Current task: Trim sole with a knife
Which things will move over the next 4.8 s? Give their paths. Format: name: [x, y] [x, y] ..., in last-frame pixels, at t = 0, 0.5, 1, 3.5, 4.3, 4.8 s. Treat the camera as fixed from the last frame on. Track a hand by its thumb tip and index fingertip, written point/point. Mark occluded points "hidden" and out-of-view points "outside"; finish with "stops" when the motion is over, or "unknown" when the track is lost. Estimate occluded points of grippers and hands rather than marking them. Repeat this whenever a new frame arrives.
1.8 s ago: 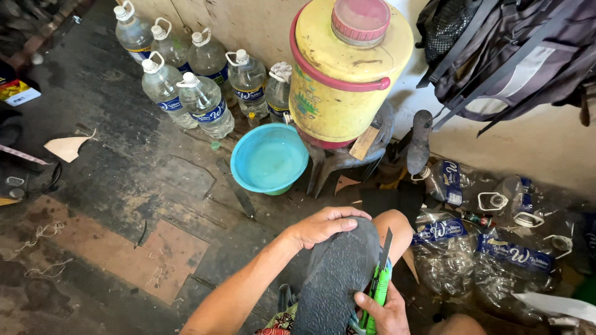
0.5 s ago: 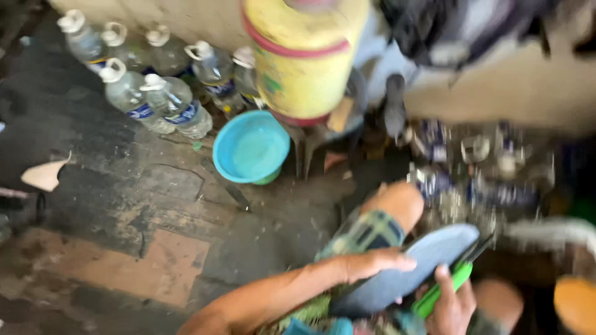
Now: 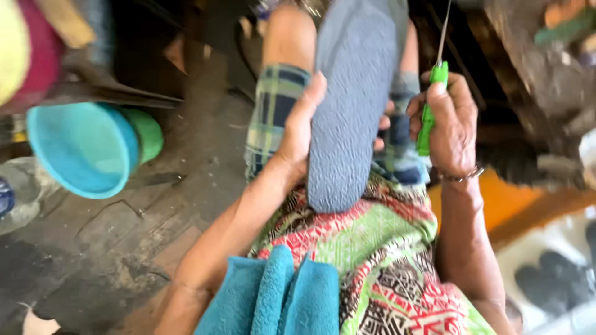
dark gray rubber sole: [352, 102] [433, 127] [429, 157] [382, 170] [372, 159] [379, 154]
green utility knife: [435, 91] [494, 165] outside [543, 168] stops
left hand: [319, 71]/[375, 89] [410, 93]/[458, 123] [425, 129]/[448, 157] [382, 144]/[384, 167] [373, 138]/[365, 136] [378, 134]/[368, 134]
right hand: [440, 84]/[427, 78] [492, 157]/[488, 151] [572, 170]/[585, 164] [568, 304]/[558, 280] [461, 237]/[468, 221] [455, 221]/[466, 203]

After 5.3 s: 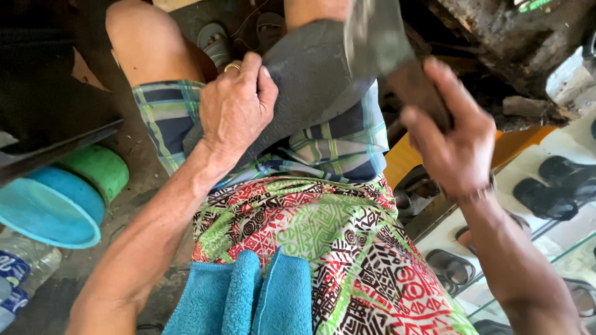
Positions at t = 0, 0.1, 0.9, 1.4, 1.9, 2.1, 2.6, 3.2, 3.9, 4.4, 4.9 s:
dark gray rubber sole: [291, 91] [292, 90] [291, 105] [295, 99] [301, 98] [302, 98] [303, 98] [304, 97] [302, 95] [303, 88] [301, 89]
broad curved knife with wooden handle: [396, 63] [397, 45] [515, 105] [583, 140] [538, 89] [527, 115] [518, 78] [571, 117] [577, 119] [518, 90] outside
left hand: [264, 72]/[255, 71] [267, 69]/[258, 69] [264, 78]/[263, 77] [266, 76]/[263, 76] [272, 74]/[267, 82] [275, 70]/[272, 73] [276, 71]/[272, 75] [275, 72]/[271, 75] [273, 70]/[269, 73] [285, 94]/[274, 57] [354, 100]/[337, 37]
right hand: [409, 111]/[430, 66] [411, 99]/[435, 51] unknown

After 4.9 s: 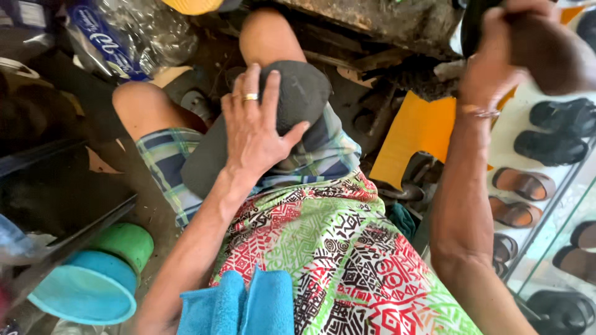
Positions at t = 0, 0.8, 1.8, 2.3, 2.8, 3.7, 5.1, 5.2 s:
dark gray rubber sole: [256, 126] [251, 132] [293, 152] [335, 139] [328, 126] [304, 114] [344, 116] [345, 119]
broad curved knife with wooden handle: [521, 39] [432, 96] [434, 91] [518, 86] [433, 82] [426, 93] [484, 101] [491, 94]
left hand: [306, 124]/[274, 76] [302, 114]/[271, 74] [253, 167]/[278, 153] [278, 159]/[316, 167] [284, 143]/[327, 143] [298, 155]/[296, 114] [369, 178]/[342, 63] [370, 165]/[344, 54]
right hand: [525, 28]/[533, 17] [429, 94]/[423, 92] [436, 81]/[427, 79] [505, 60]/[516, 82] [427, 70]/[427, 67] [421, 78]/[423, 78] [491, 78]/[502, 79] [491, 78]/[498, 73]

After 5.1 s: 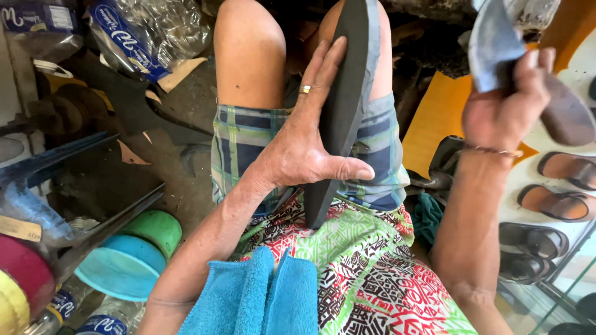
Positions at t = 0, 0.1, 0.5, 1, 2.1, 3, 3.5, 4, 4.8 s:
dark gray rubber sole: [343, 107] [342, 111] [335, 113] [285, 107] [230, 112] [227, 114] [211, 135] [191, 173] [209, 196]
broad curved knife with wooden handle: [523, 79] [533, 70] [500, 116] [465, 119] [442, 98] [446, 93] [445, 83] [445, 75] [443, 89]
left hand: [372, 176]/[339, 46] [372, 162]/[338, 36] [355, 140]/[319, 3] [353, 175]/[197, 26] [225, 123]/[122, 61] [175, 109]/[127, 60] [120, 126]/[115, 96] [133, 176]/[154, 142] [174, 185]/[195, 158]
right hand: [534, 50]/[548, 51] [533, 50]/[543, 43] [483, 94]/[504, 95] [460, 110]/[477, 106] [463, 112]/[450, 74] [470, 101]/[461, 73] unknown

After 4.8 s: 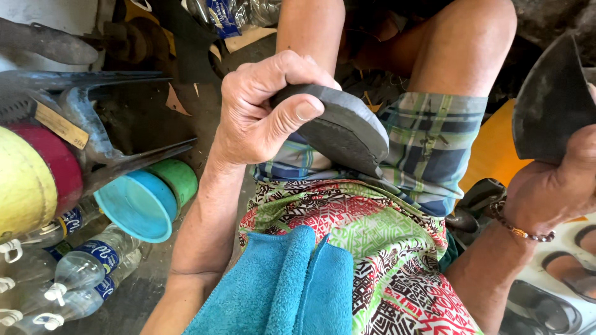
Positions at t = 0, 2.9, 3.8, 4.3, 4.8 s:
dark gray rubber sole: [335, 128] [347, 112] [354, 82] [405, 66] [381, 74]
green utility knife: hidden outside outside [509, 148] [482, 136]
left hand: [318, 103]/[329, 90] [438, 29]/[408, 57] [332, 32]/[380, 59] [345, 27]/[389, 12] [339, 30]/[394, 34]
right hand: [592, 126]/outside outside [519, 127]/[530, 107] [426, 118]/[446, 121] [470, 146]/[474, 103]

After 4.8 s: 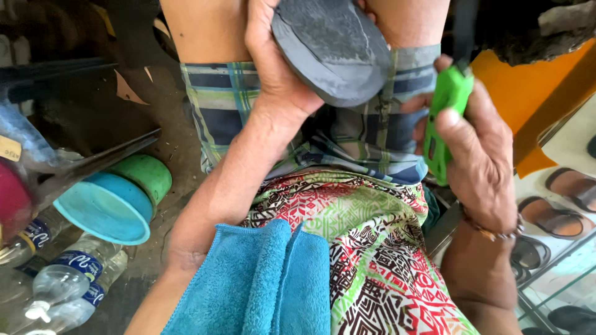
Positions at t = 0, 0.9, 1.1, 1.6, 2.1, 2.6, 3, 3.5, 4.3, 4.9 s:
dark gray rubber sole: [331, 42] [326, 56] [325, 71] [322, 75] [324, 75] [330, 75] [332, 75] [329, 71] [326, 68] [329, 73]
green utility knife: [449, 104] [427, 140] [428, 143] [428, 143] [429, 142] [432, 153] [473, 145] [425, 136] [401, 127] [391, 123]
left hand: outside [266, 14]/[336, 16] [260, 46]/[310, 48] [259, 45]/[310, 47] [267, 48]/[317, 51] [276, 49]/[328, 51] [280, 49]/[332, 51] [273, 26]/[352, 23] [268, 25]/[357, 17] [273, 29]/[353, 23]
right hand: [437, 117]/[439, 65] [415, 163]/[428, 115] [418, 166]/[436, 117] [416, 170]/[435, 116] [422, 169]/[436, 112] [427, 186]/[435, 123] [460, 171]/[481, 117] [429, 153]/[418, 112] [407, 141]/[404, 102] [395, 140]/[393, 98]

